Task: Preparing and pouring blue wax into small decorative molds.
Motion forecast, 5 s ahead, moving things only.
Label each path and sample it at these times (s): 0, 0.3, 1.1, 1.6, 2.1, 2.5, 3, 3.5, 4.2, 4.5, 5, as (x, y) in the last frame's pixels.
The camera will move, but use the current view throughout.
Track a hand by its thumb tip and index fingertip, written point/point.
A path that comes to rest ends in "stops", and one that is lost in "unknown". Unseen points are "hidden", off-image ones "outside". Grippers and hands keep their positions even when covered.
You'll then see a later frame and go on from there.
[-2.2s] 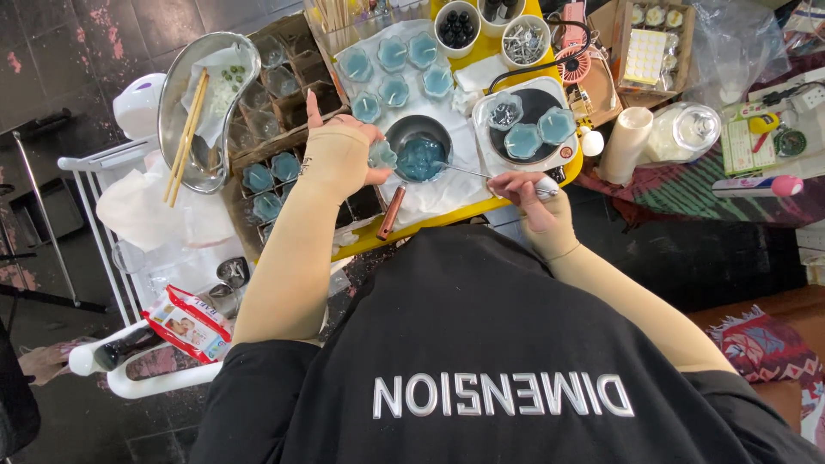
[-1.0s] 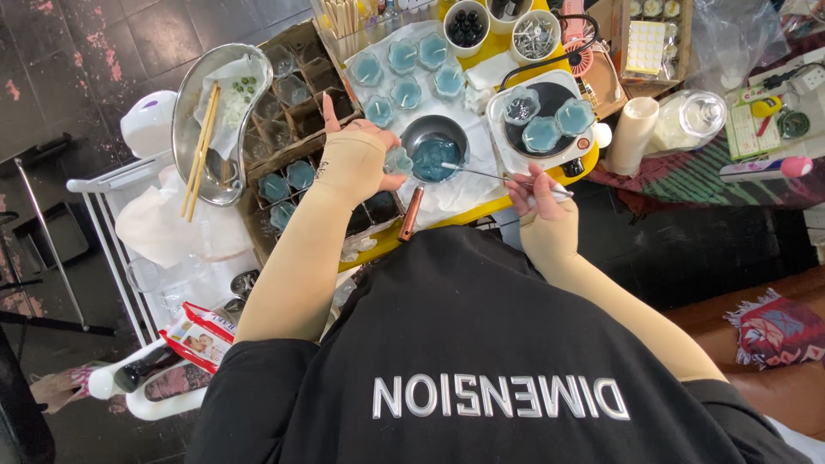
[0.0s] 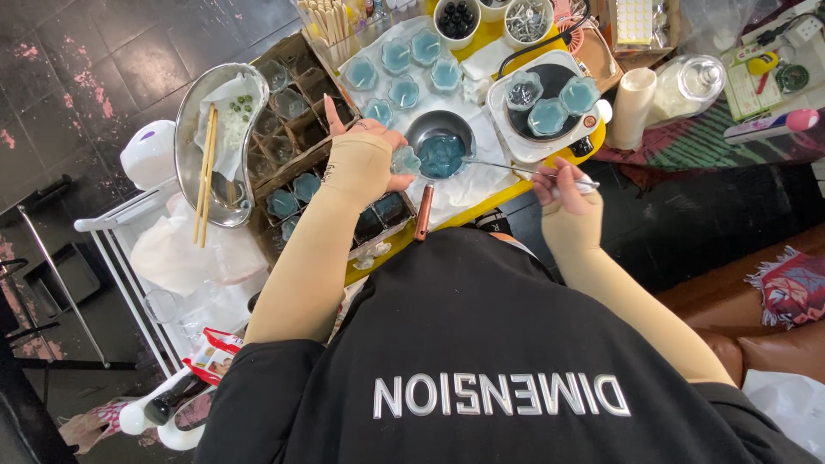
long thin metal stirring spoon: (528, 171) (550, 172) (552, 146) (535, 133) (537, 145) (547, 132) (544, 158) (500, 180) (542, 183) (562, 139) (574, 136)
faceted glass cup with wax residue: (404, 161) (411, 161) (453, 159) (468, 158) (466, 153) (460, 156) (458, 183) (450, 181) (434, 192) (471, 196) (470, 190)
left hand: (411, 184)/(402, 148) (414, 184)/(412, 146) (462, 186)/(454, 146) (458, 173)/(469, 147) (461, 174)/(467, 140) (477, 177)/(458, 143) (460, 203)/(458, 165) (465, 202)/(444, 173) (454, 207)/(428, 183) (476, 218)/(466, 185) (458, 188)/(456, 186)
right hand: (569, 170)/(559, 162) (595, 174)/(583, 165) (580, 150)/(569, 154) (559, 128)/(557, 138) (557, 143)/(557, 153) (593, 112)/(575, 117) (588, 149)/(564, 148) (528, 206)/(507, 193) (561, 198)/(545, 182) (624, 145)/(593, 120) (635, 137)/(604, 116)

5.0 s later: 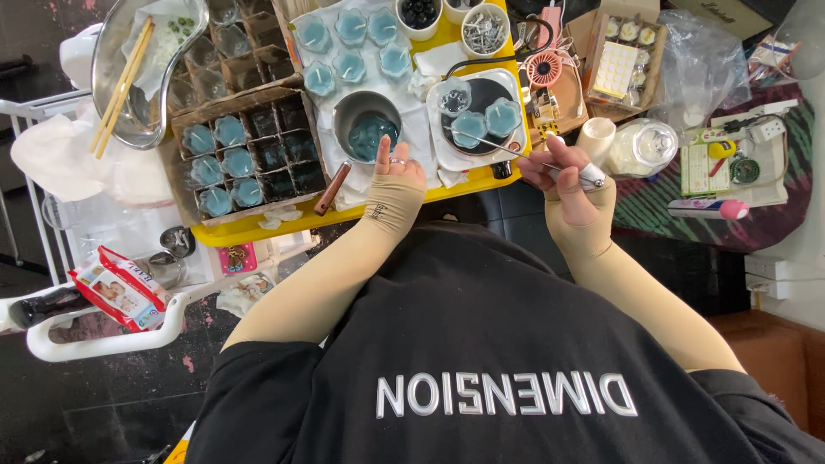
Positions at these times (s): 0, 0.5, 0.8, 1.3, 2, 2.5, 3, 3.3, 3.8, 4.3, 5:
long thin metal stirring spoon: (521, 155) (546, 149) (596, 179) (579, 174) (576, 169) (574, 172) (574, 175) (588, 177) (628, 164) (620, 176) (612, 179)
faceted glass cup with wax residue: (417, 180) (420, 171) (452, 78) (555, 62) (554, 68) (556, 63) (567, 100) stops
left hand: (411, 177)/(410, 174) (426, 188)/(413, 153) (449, 119)/(438, 64) (511, 100)/(532, 65) (507, 110)/(531, 69) (519, 105)/(533, 65) (523, 94)/(526, 50) (479, 132)/(468, 115) (518, 168)/(472, 146) (512, 167)/(479, 146) (515, 216)/(460, 176)
right hand: (572, 173)/(553, 145) (603, 167)/(584, 137) (653, 185)/(628, 169) (651, 180)/(626, 171) (640, 168)/(615, 161) (635, 172)/(611, 164) (633, 171)/(607, 164) (647, 174)/(622, 167) (713, 168)/(686, 157) (701, 174)/(674, 166) (691, 178)/(666, 167)

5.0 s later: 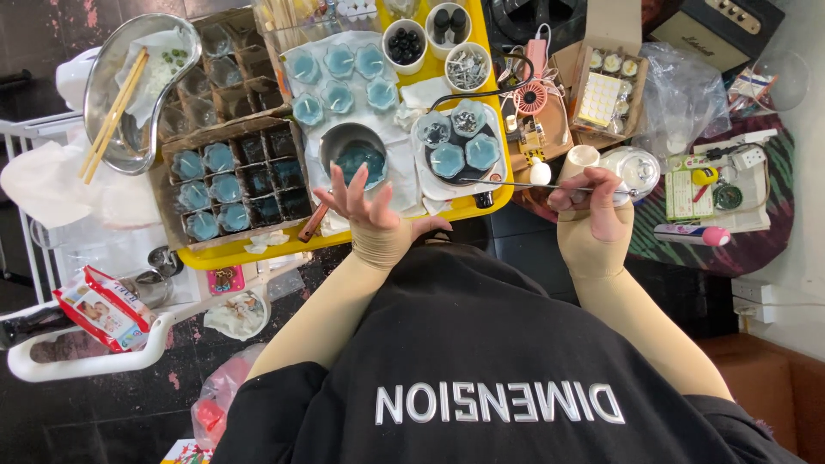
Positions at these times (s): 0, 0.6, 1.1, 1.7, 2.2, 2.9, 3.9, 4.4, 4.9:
long thin metal stirring spoon: (544, 187) (475, 188) (460, 185) (455, 196) (460, 187) (435, 206) (461, 190) (444, 190) (447, 206)
left hand: (452, 222)/(386, 182) (431, 226)/(337, 176) (416, 208)/(308, 129) (406, 203)/(307, 122) (376, 222)/(281, 230) (392, 276)/(277, 193) (362, 214)/(255, 159) (365, 223)/(341, 216) (349, 211)/(332, 211)
right hand: (614, 185)/(592, 175) (538, 164)/(520, 160) (521, 165)/(500, 167) (521, 171)/(503, 175) (511, 183)/(497, 177) (487, 169)/(476, 172) (517, 185)/(502, 186) (487, 201)/(476, 203) (487, 220)/(479, 219)

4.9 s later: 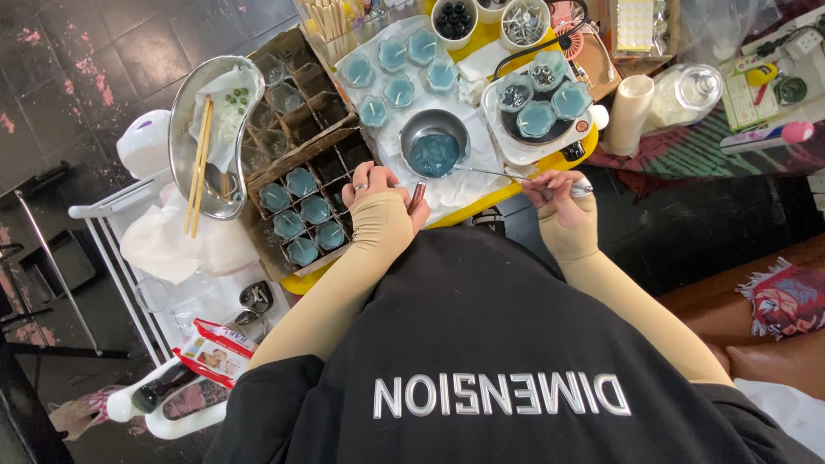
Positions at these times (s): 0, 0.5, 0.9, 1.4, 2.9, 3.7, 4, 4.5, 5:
long thin metal stirring spoon: (518, 178) (510, 170) (531, 175) (498, 138) (476, 183) (483, 178) (488, 195) (513, 168) (539, 183)
right hand: (566, 181)/(556, 183) (563, 169)/(548, 158) (579, 174)/(566, 164) (522, 142)/(522, 153) (491, 219)/(480, 197) (505, 219)/(491, 210) (519, 230)/(497, 223) (574, 171)/(549, 169) (594, 190)/(579, 186)

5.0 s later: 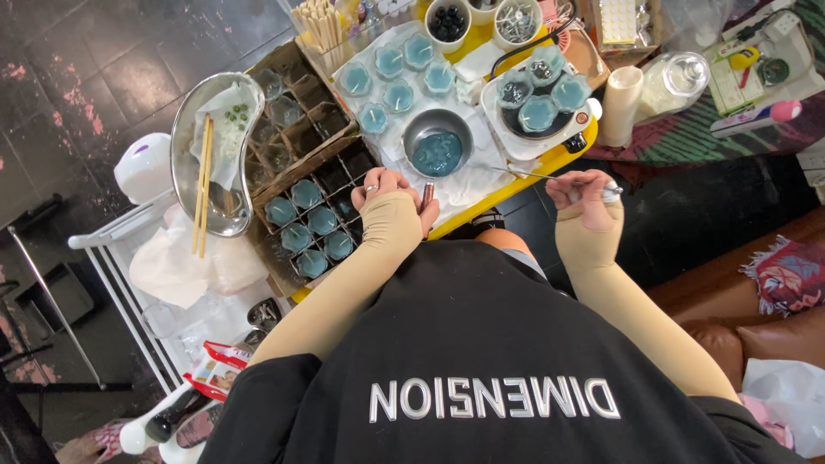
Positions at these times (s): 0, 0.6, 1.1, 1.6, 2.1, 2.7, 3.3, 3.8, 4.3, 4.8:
long thin metal stirring spoon: (547, 178) (719, 94) (710, 63) (693, 62) (681, 63) (669, 62) (657, 73) (660, 75) (666, 73) (685, 73)
faceted glass cup with wax residue: (513, 88) (513, 88) (513, 88) (513, 88) (513, 88) (513, 88) (459, 82) (457, 89) (471, 83) (497, 122)
left hand: (434, 207)/(416, 214) (525, 161)/(500, 133) (550, 129)/(511, 112) (550, 120)/(512, 109) (547, 122)/(511, 106) (536, 127)/(492, 110) (449, 101)/(457, 64) (442, 103)/(445, 67) (465, 111)/(463, 57) (495, 149)/(486, 105)
right hand: (602, 179)/(586, 177) (811, 101)/(772, 102) (812, 43)/(775, 52) (788, 28)/(757, 43) (773, 27)/(744, 40) (757, 27)/(727, 41) (741, 44)/(716, 56) (749, 52)/(724, 62) (755, 48)/(728, 61) (781, 42)/(752, 56)

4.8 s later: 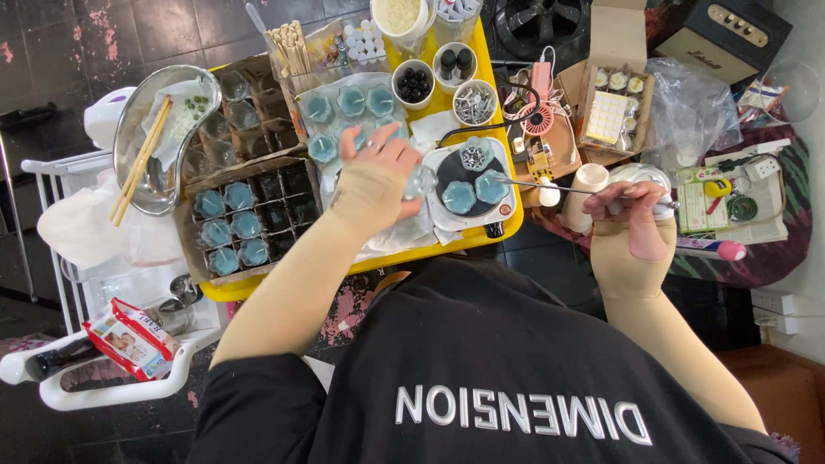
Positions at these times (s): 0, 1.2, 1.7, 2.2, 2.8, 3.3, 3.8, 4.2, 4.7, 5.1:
long thin metal stirring spoon: (583, 192) (586, 195) (587, 194) (582, 197) (504, 237) (436, 221) (386, 227) (354, 222) (360, 189) (339, 220)
faceted glass cup with wax residue: (419, 182) hidden hidden hidden hidden (408, 218) (408, 218) hidden hidden hidden
faceted glass cup of blue wax: (459, 196) (459, 196) (459, 196) (465, 206) (435, 228) (383, 215) (343, 197) (326, 198) (319, 198) (319, 192)
left hand: (416, 204)/(415, 163) (474, 228)/(450, 198) (476, 215)/(444, 197) (474, 215)/(448, 194) (450, 239)/(428, 207) (412, 228)/(391, 195) (385, 216)/(364, 183) (377, 221)/(359, 185) (369, 221)/(352, 189) (369, 220)/(353, 181)
right hand: (657, 193)/(636, 196) (656, 191)/(636, 194) (655, 189)/(636, 192) (645, 191)/(625, 194) (521, 252)/(522, 249) (455, 234)/(453, 237) (397, 241)/(395, 240) (348, 232)/(341, 227) (364, 185)/(357, 183) (346, 230)/(323, 227)

